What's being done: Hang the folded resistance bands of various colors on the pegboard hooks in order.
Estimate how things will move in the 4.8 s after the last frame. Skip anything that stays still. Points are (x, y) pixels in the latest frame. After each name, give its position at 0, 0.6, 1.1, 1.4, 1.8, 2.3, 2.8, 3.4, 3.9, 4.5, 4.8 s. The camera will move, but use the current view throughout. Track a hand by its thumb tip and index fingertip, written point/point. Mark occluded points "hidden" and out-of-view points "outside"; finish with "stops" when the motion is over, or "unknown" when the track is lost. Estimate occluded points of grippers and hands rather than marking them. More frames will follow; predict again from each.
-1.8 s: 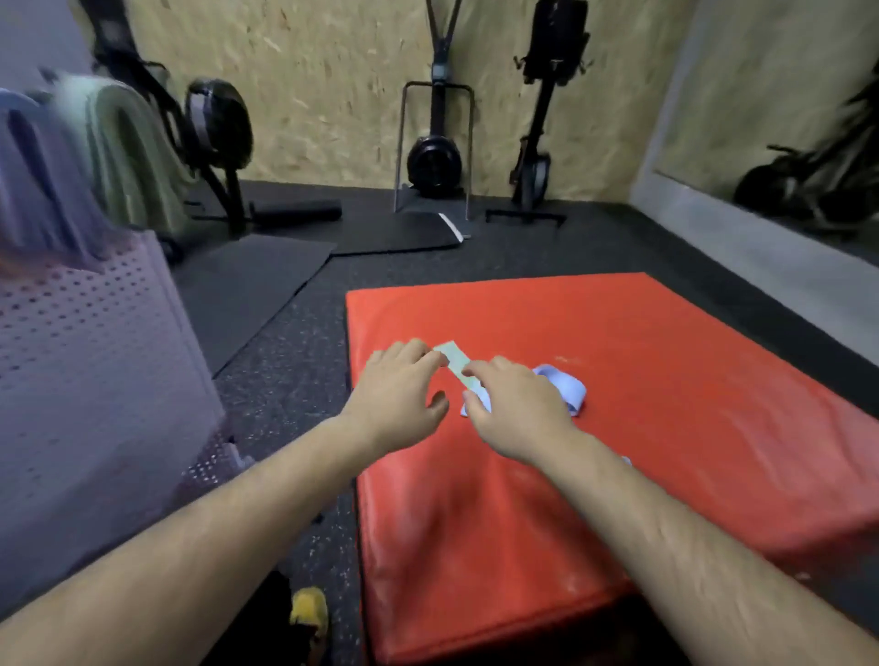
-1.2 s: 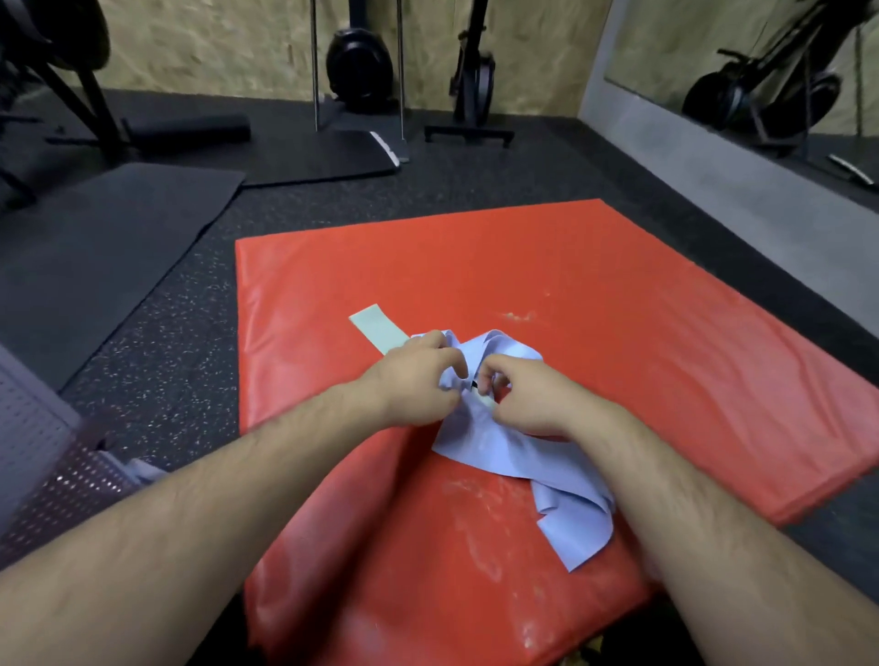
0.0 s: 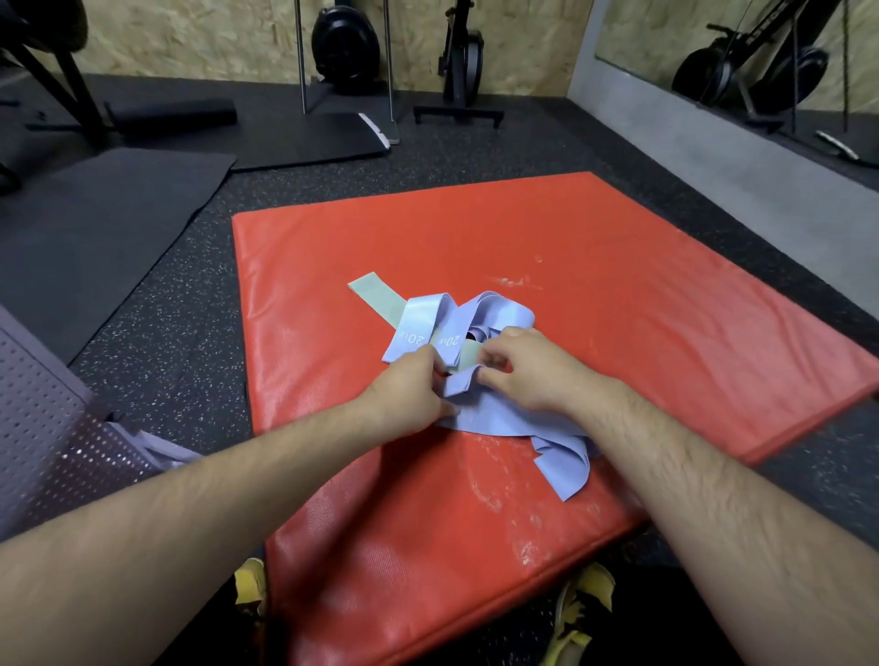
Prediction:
pair of light blue resistance bands: (511, 417) (512, 410) (462, 374) (472, 388) (472, 419) (466, 431) (461, 437) stops
light blue 20 lb resistance band: (483, 310) (483, 310) (483, 310) (483, 310) (483, 310) (483, 310) (483, 310) (475, 309) (462, 341) (465, 356) (463, 421)
left hand: (458, 406)/(441, 377) (460, 367)/(448, 365) (408, 304)/(392, 308) (351, 323)/(339, 314) (366, 396)/(360, 384) (379, 442)/(386, 407) (402, 391)/(402, 365) (439, 321)/(446, 320) (434, 305)/(445, 302) (348, 322)/(343, 314) (356, 389)/(350, 379)
right hand: (472, 370)/(491, 375) (476, 347)/(482, 357) (453, 373)/(480, 369) (519, 426)/(532, 408) (564, 408)/(569, 403) (567, 483)/(553, 430) (492, 401)/(499, 379) (476, 353)/(474, 333) (457, 329)/(449, 292) (558, 376)/(555, 367) (563, 435)/(555, 414)

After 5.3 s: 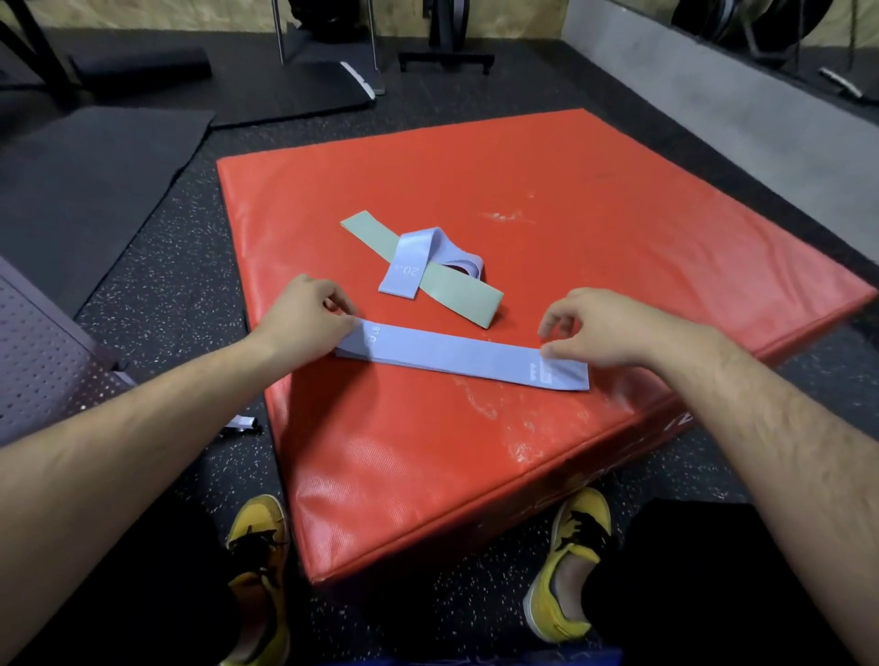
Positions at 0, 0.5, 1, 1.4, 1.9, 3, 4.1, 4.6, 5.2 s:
light blue 20 lb resistance band: (422, 254) (414, 221) (417, 218) (396, 234) (460, 329) (485, 362) hidden hidden hidden
left hand: (355, 320)/(354, 320) (411, 294)/(407, 288) (418, 245)/(408, 255) (344, 223)/(355, 208) (339, 294)/(346, 277) (467, 375)/(467, 348) outside unknown
right hand: (542, 353)/(540, 340) (432, 290)/(430, 287) (435, 245)/(391, 242) (422, 279)/(422, 267) (540, 337)/(534, 328) (551, 379)/(580, 375) unknown

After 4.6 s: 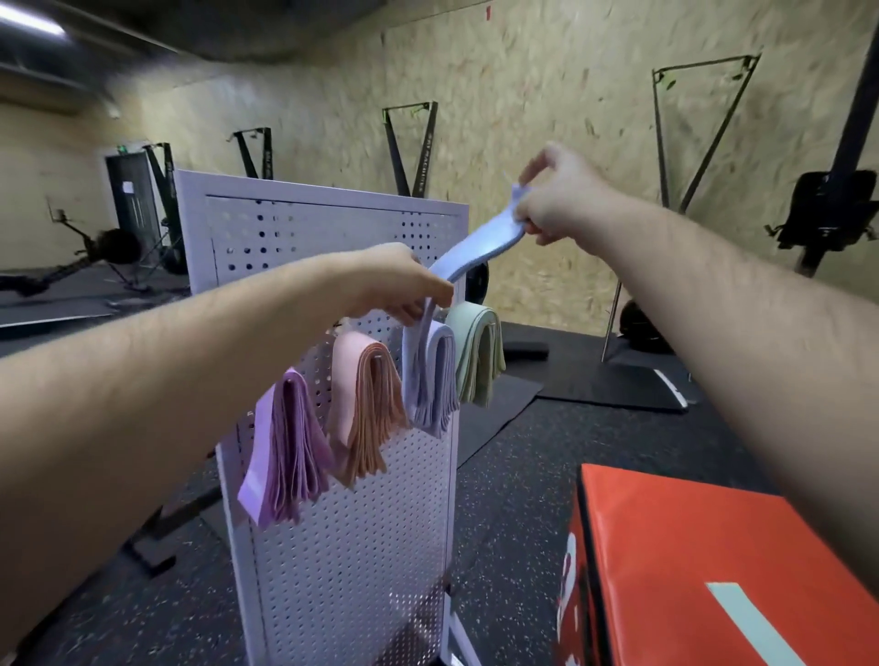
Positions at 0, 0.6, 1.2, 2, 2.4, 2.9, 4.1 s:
light blue 20 lb resistance band: (446, 269) (445, 301) (449, 295) (441, 321) (438, 326) (432, 331) (423, 329)
left hand: (449, 300)/(433, 303) (458, 290)/(442, 295) (467, 289)/(437, 289) (448, 309)/(428, 305) (446, 318)/(427, 314) (448, 323)/(430, 313) (586, 450)/(587, 421)
right hand: (526, 213)/(522, 188) (466, 368)/(478, 359) (501, 339)/(503, 343) (483, 361)/(484, 364) (477, 376)/(471, 374) (471, 379)/(463, 375) (594, 463)/(600, 441)

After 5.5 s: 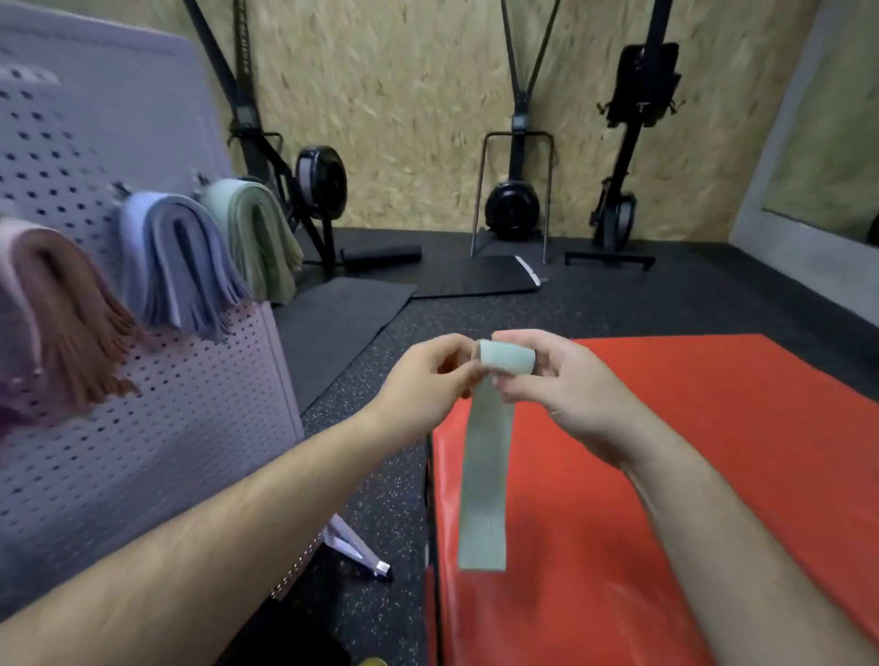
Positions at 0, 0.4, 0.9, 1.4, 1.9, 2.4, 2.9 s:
pale green resistance band: (488, 439) (378, 247) (311, 163) (282, 106) (273, 133) (275, 195) (281, 207)
left hand: (486, 366)/(487, 373) (361, 287)/(358, 282) (278, 176)/(244, 145) (253, 102)/(239, 101) (243, 137)/(213, 146) (248, 169)/(236, 164) (249, 175)/(235, 179)
right hand: (503, 390)/(489, 351) (348, 131)/(367, 191) (339, 44)/(347, 83) (345, 47)/(351, 47) (322, 92)/(329, 85) (317, 204)/(314, 186) (314, 225)/(291, 224)

